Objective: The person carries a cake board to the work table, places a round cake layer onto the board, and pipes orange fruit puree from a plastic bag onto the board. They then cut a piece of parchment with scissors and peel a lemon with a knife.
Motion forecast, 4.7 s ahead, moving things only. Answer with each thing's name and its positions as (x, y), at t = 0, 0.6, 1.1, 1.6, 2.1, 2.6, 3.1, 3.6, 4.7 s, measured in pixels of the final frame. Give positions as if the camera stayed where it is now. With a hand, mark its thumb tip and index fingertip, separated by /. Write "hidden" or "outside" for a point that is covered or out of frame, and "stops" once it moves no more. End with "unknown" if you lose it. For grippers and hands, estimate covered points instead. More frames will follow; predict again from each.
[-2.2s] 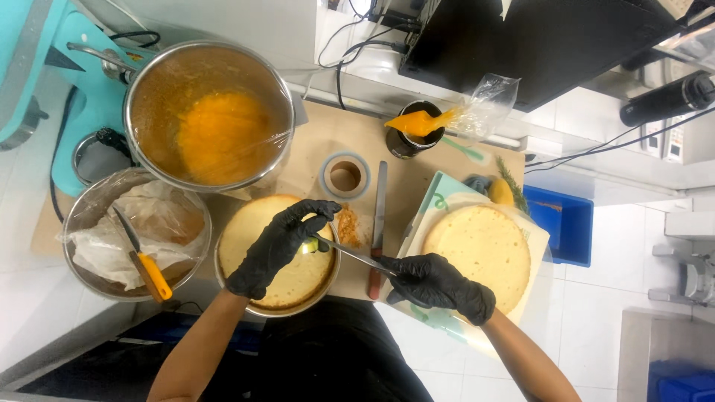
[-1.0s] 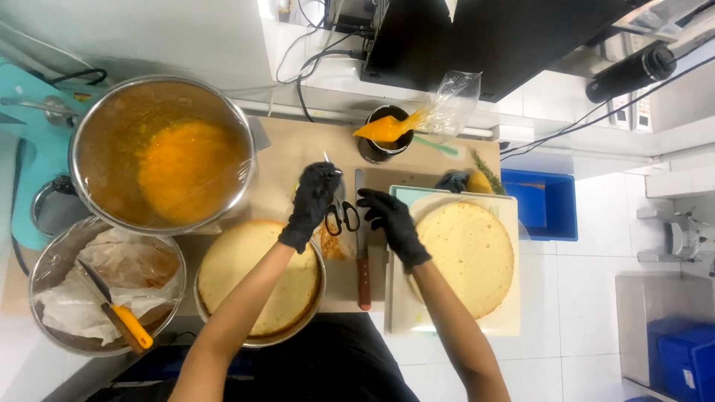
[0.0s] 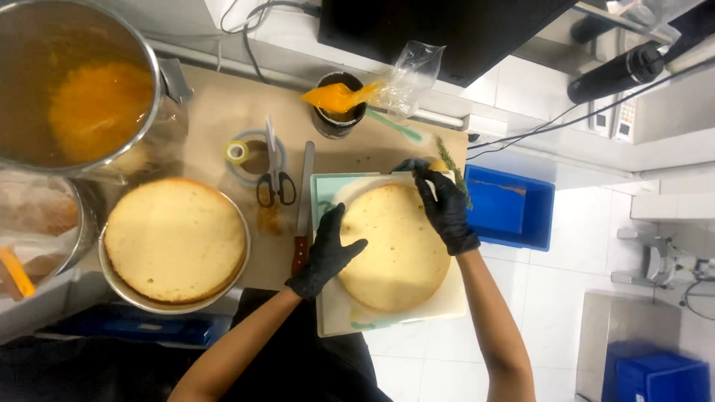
left hand: (364, 244)/(340, 207) (354, 225)/(327, 191) (344, 219)/(336, 219) (355, 205)/(350, 206) (372, 199)/(363, 198) (375, 198)/(370, 199) (379, 196)/(371, 198) (371, 197)/(367, 200) (370, 198)/(369, 196)
right hand: (421, 181)/(419, 171) (418, 160)/(414, 159) (354, 178)/(352, 183) (367, 176)/(363, 180) (381, 167)/(375, 173) (435, 165)/(412, 169) (423, 168)/(407, 165) (388, 192)/(380, 185) (392, 202)/(373, 168)

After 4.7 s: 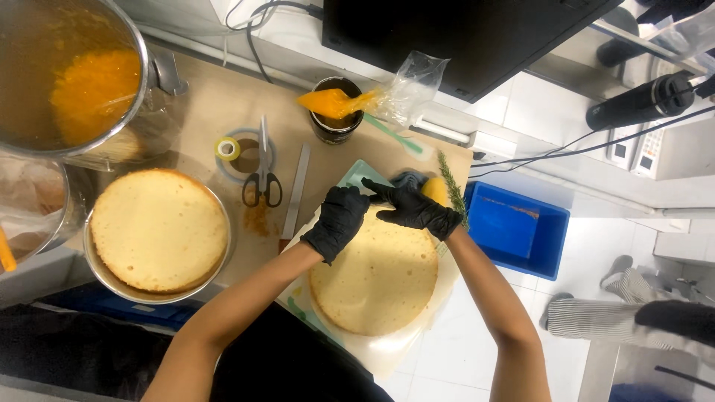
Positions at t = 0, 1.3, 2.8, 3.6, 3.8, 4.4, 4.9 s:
right hand: (378, 217)/(363, 181) (366, 208)/(354, 170) (398, 219)/(397, 198) (466, 296)/(460, 276) (444, 306)/(448, 284) (379, 222)/(385, 200) (378, 205)/(380, 199)

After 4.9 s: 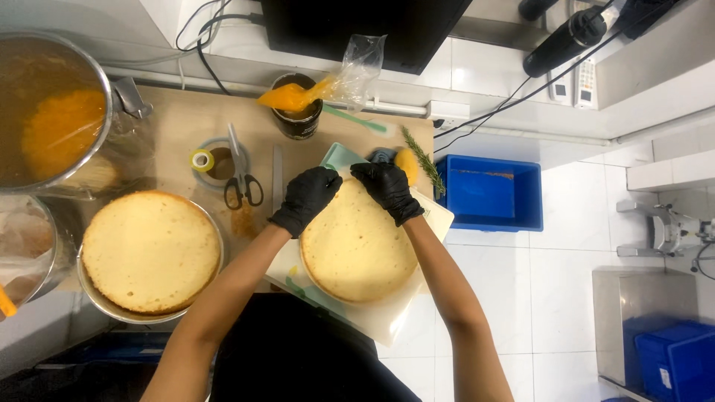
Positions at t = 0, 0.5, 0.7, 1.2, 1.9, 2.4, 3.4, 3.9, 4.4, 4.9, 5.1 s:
left hand: (339, 181)/(334, 183) (351, 170)/(343, 175) (351, 171)/(344, 177) (347, 174)/(346, 171) (348, 176)/(344, 173) (350, 175)/(346, 175) (347, 176)/(347, 177) (345, 175)/(346, 176) (346, 180)/(338, 167) (205, 177)/(199, 148) (220, 179)/(212, 141)
right hand: (355, 174)/(356, 169) (358, 171)/(359, 165) (359, 171)/(360, 166) (359, 172)/(359, 165) (354, 175)/(352, 168) (354, 176)/(354, 169) (356, 180)/(360, 177) (366, 188)/(367, 171) (382, 182)/(379, 159) (391, 185)/(382, 164) (353, 205)/(345, 179)

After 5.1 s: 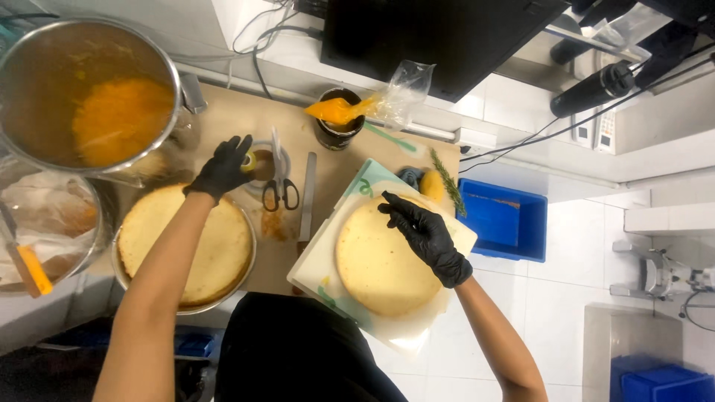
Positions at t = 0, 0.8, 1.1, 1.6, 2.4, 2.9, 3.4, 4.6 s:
small yellow tape roll: (248, 162) (226, 190) (227, 230) (263, 321) (322, 346) (284, 293) (284, 304) (265, 322)
left hand: (252, 177)/(250, 139) (255, 221)/(269, 190) (259, 256)/(278, 221) (283, 305)/(307, 295) (335, 341)/(339, 347) (282, 271)/(292, 270) (288, 284)/(293, 284) (276, 287)/(270, 301)
right hand: (394, 219)/(388, 193) (261, 212)/(264, 189) (269, 238)/(270, 222) (302, 312)/(303, 296) (368, 337)/(367, 328) (372, 338)/(388, 327) (353, 329)/(379, 319) (360, 352)/(379, 334)

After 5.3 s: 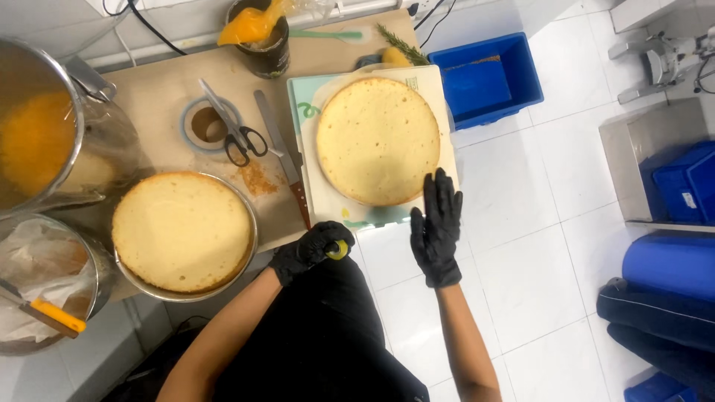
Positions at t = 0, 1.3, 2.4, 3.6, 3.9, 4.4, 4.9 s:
small yellow tape roll: (337, 249) hidden (349, 242) (356, 235) (355, 235) hidden hidden
left hand: (343, 249)/(350, 243) (364, 246)/(369, 235) (355, 229)/(355, 221) (362, 212)/(355, 223) (362, 210)/(352, 221) (358, 217)/(348, 213) (357, 221)/(355, 222)
right hand: (416, 208)/(428, 181) (369, 246)/(362, 227) (365, 224)/(369, 212) (368, 215)/(374, 211) (366, 220)/(371, 220) (357, 216)/(361, 223) (244, 164)/(247, 149)

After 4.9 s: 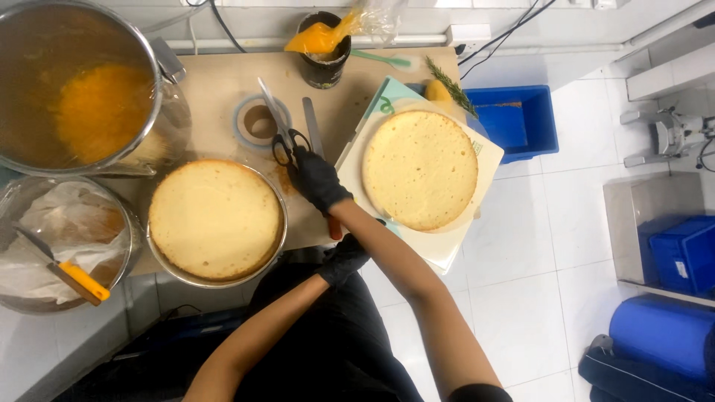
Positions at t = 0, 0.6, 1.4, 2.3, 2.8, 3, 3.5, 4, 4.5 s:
black-handled scissors: (281, 131) (300, 139) (427, 271) (418, 269) (396, 286) (388, 293) (387, 300) (382, 304) (378, 305)
small yellow tape roll: hidden (379, 241) (379, 241) (365, 249) (362, 243) (363, 246) (368, 250) (362, 247) (356, 244)
left hand: (376, 239)/(373, 240) (386, 252)/(379, 235) (384, 254)/(384, 225) (378, 241)/(373, 226) (384, 225)/(365, 227) (385, 226)/(365, 229) (387, 228)/(369, 232) (385, 227)/(365, 229) (380, 232)/(362, 229)
right hand: (289, 168)/(295, 153) (308, 182)/(299, 167) (437, 280)/(424, 281) (433, 268)/(418, 277) (412, 292)/(400, 293) (403, 300)/(391, 300) (401, 307)/(395, 312) (393, 311)/(400, 322) (389, 312)/(393, 327)

